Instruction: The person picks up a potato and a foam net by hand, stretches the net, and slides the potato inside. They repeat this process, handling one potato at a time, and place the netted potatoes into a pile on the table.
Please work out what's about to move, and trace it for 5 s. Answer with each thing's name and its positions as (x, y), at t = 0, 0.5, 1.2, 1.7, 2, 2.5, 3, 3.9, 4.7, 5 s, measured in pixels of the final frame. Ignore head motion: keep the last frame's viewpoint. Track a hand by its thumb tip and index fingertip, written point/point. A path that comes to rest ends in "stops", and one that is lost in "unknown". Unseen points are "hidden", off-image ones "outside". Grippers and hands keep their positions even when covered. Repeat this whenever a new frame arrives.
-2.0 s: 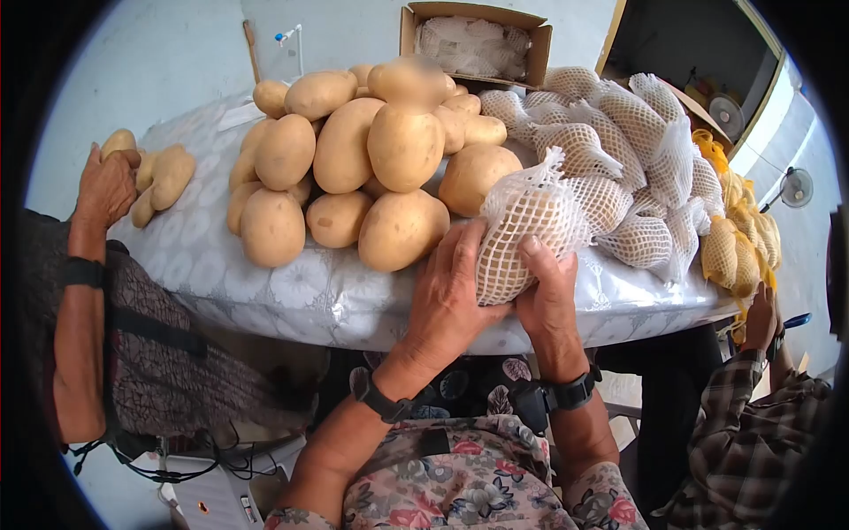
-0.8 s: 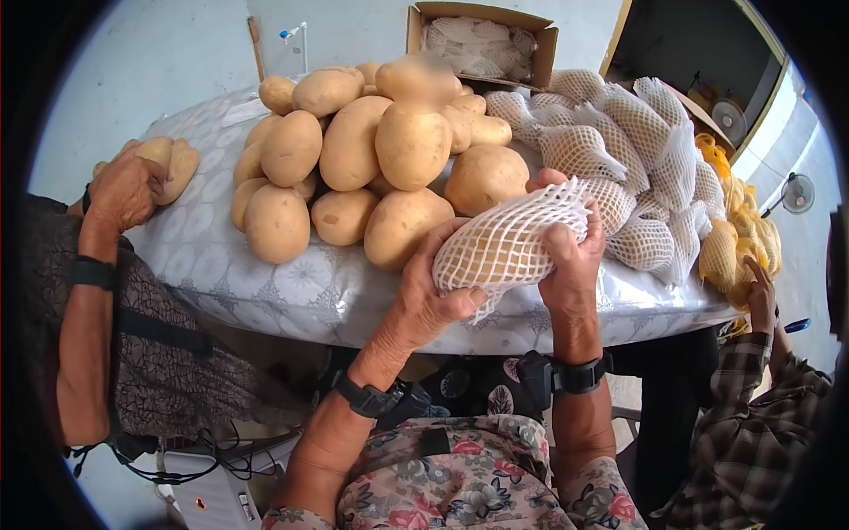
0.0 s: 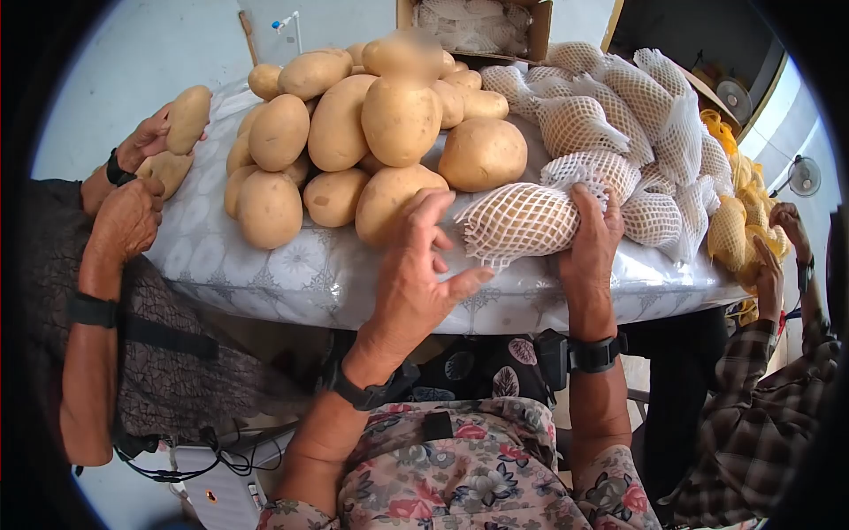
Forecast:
potato wrapped in white foam net: (523, 221) (528, 221) (524, 228) (526, 236) (521, 234) (660, 171) (748, 133) hidden hidden hidden
left hand: (473, 260)/(453, 212) (467, 237)/(464, 225) (454, 247)/(455, 219) (481, 260)/(488, 197) (481, 256)/(472, 201) (470, 264)/(475, 236) (471, 268)/(476, 242) (477, 269)/(485, 243) (478, 278)/(481, 250) (446, 297)/(456, 270)
right hand: (578, 186)/(583, 174) (577, 197)/(592, 179) (544, 272)/(539, 189) (540, 278)/(536, 200) (544, 267)/(545, 195) (684, 210)/(659, 159) (751, 136)/(751, 132) (709, 113)/(713, 105) (661, 32)/(662, 24) (509, 9)/(515, 8)

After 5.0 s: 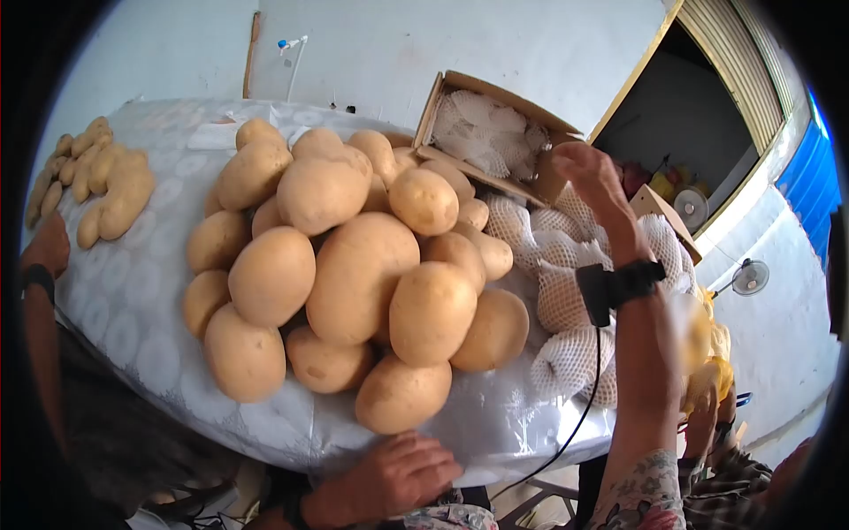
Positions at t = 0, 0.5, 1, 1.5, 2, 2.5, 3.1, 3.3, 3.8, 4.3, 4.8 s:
white foam net sleeve: hidden hidden hidden hidden hidden hidden hidden (504, 186) (527, 202) (436, 422) (432, 472)
bunch of white foam nets: (491, 135) (491, 135) (483, 136) (502, 167) (510, 177) (504, 192) stops
left hand: (443, 481)/(460, 466) (391, 490)/(404, 470) (390, 490)/(405, 465) (408, 477)/(415, 465) (406, 470)/(416, 461) (411, 467)/(419, 459) (414, 468)/(416, 462) (412, 468)/(417, 461) (413, 470)/(416, 460) (427, 488)/(417, 443) (428, 501)/(417, 480)
right hand: (557, 162)/(557, 156) (501, 154)/(514, 131) (508, 160)/(511, 146) (532, 213)/(529, 199) (543, 229)/(547, 213) (487, 218)/(497, 179) (550, 187)/(553, 179) (512, 215)/(519, 203) (572, 203)/(564, 200) (436, 486)/(440, 468) (438, 523)/(477, 479)

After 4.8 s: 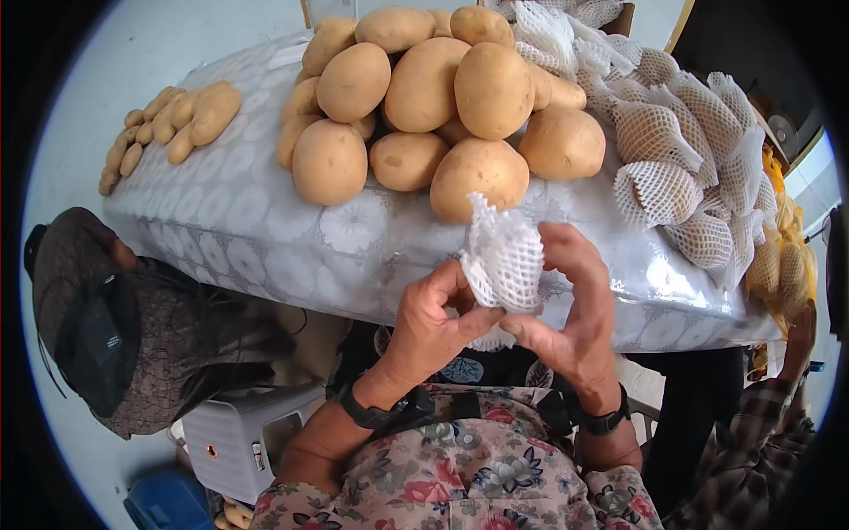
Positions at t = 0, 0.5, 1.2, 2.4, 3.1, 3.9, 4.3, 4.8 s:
large yellow potato: (494, 90) (494, 90) (494, 90) (494, 90) (494, 90) (494, 90) (514, 83) (592, 337)
white foam net sleeve: (503, 258) (526, 264) (481, 249) (494, 254) (505, 249) (438, 250) (465, 263) (496, 246)
left hand: (499, 311)/(489, 283) (484, 304)/(467, 293) (438, 263)/(442, 223) (458, 271)/(459, 237) (467, 289)/(466, 246) (411, 238)/(422, 204) (444, 248)/(455, 216) (472, 248)/(471, 224)
right hand: (504, 325)/(550, 257) (582, 255)/(568, 243) (521, 283)/(522, 261) (524, 255)/(533, 245) (511, 259)/(519, 222) (526, 82)/(556, 46) (492, 87)/(532, 31) (660, 359)/(568, 219)

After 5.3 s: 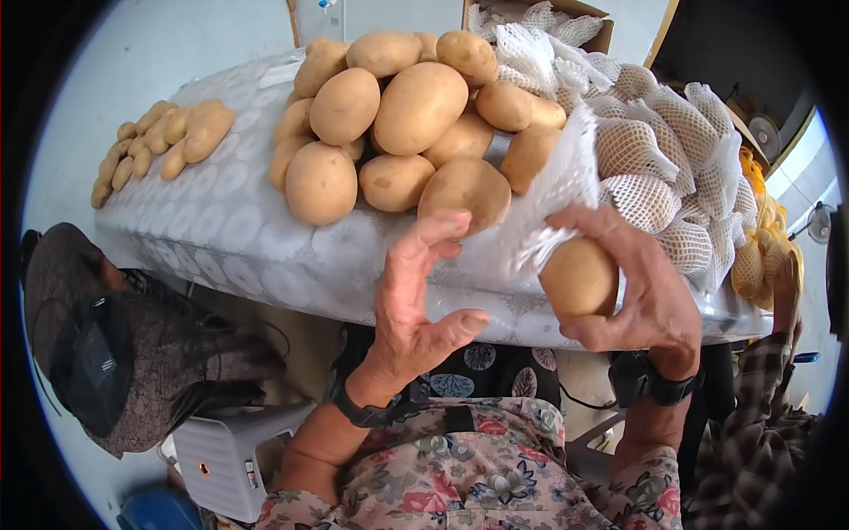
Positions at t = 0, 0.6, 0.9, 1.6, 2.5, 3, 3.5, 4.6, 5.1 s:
large yellow potato: (580, 280) (569, 385) (527, 344) (510, 306) (508, 317) (512, 318) (529, 284) (571, 241) (555, 244)
white foam net sleeve: (550, 199) (494, 246) (508, 244) (521, 216) (522, 248) (540, 255) (534, 238) (563, 224) (553, 222)
left hand: (493, 307)/(450, 218) (466, 268)/(461, 265) (483, 292)/(486, 278) (505, 366)/(502, 267) (503, 374)/(489, 257) (506, 373)/(496, 257) (527, 339)/(490, 232) (527, 303)/(527, 277) (514, 284)/(516, 272)
right hand: (575, 326)/(558, 225) (616, 447)/(583, 256) (514, 407)/(553, 280) (549, 341)/(575, 261) (560, 299)/(569, 253) (593, 294)/(584, 284) (513, 363)/(562, 255) (573, 276)/(608, 238) (548, 284)/(581, 208)

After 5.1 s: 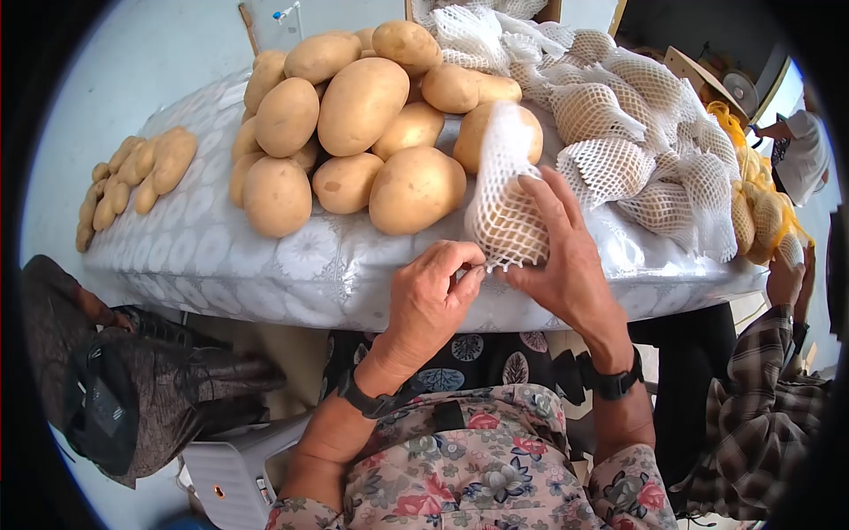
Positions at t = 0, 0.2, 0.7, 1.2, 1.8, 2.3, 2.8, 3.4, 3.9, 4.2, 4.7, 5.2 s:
large yellow potato: (515, 223) (510, 220) (508, 211) (498, 229) (479, 248) (449, 246) (476, 241) (491, 220) (418, 243) (413, 244) (449, 292) (462, 270)
white foam net sleeve: (508, 199) (504, 196) (507, 195) (494, 217) (471, 225) (443, 237) (475, 227) (491, 217) (405, 233) (404, 245) (450, 297) (464, 269)
left hand: (476, 270)/(475, 257) (471, 272)/(468, 257) (474, 276)/(460, 227) (475, 268)/(443, 246) (446, 274)/(454, 215) (443, 299)/(444, 230) (439, 276)/(427, 249) (460, 289)/(433, 244) (407, 292)/(412, 222) (395, 296)/(405, 230) (445, 333)/(459, 255) (471, 334)/(427, 226)
right hand: (513, 265)/(536, 180) (516, 250)/(536, 183) (506, 247)/(521, 167) (497, 256)/(507, 190) (479, 275)/(480, 216) (555, 248)/(533, 185) (507, 251)/(500, 205) (523, 246)/(514, 200) (440, 313)/(461, 229) (461, 322)/(443, 292) (467, 236)/(434, 220) (524, 188)/(500, 187)

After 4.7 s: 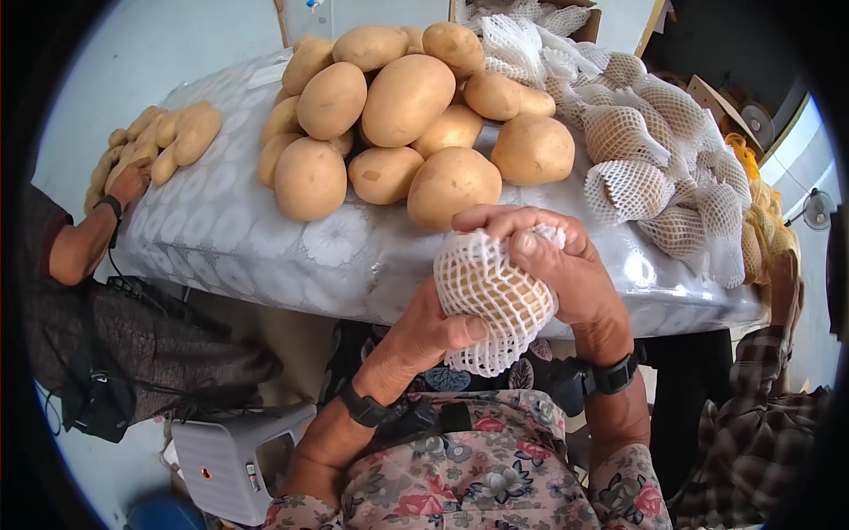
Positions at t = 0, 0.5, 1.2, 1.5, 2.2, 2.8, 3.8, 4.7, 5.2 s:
large yellow potato: (494, 289) (503, 269) (504, 264) (495, 258) (481, 268) (491, 275) (500, 257) (519, 245) (533, 231)
white foam net sleeve: (494, 294) (504, 270) (503, 265) (495, 258) (474, 265) (491, 275) (502, 260) (507, 238) (531, 231)
left hand: (489, 328)/(496, 256) (514, 330)/(468, 225) (458, 263)/(461, 212) (442, 248)/(459, 213) (446, 269)/(465, 232) (442, 255)/(484, 245) (483, 300)/(494, 252) (510, 312)/(474, 227) (490, 276)/(485, 197)
right hand: (525, 237)/(486, 219) (566, 200)/(544, 196) (519, 290)/(530, 208) (526, 268)/(517, 213) (515, 319)/(511, 227) (520, 343)/(525, 230) (535, 253)/(542, 214) (507, 297)/(555, 193) (560, 266)/(544, 177)

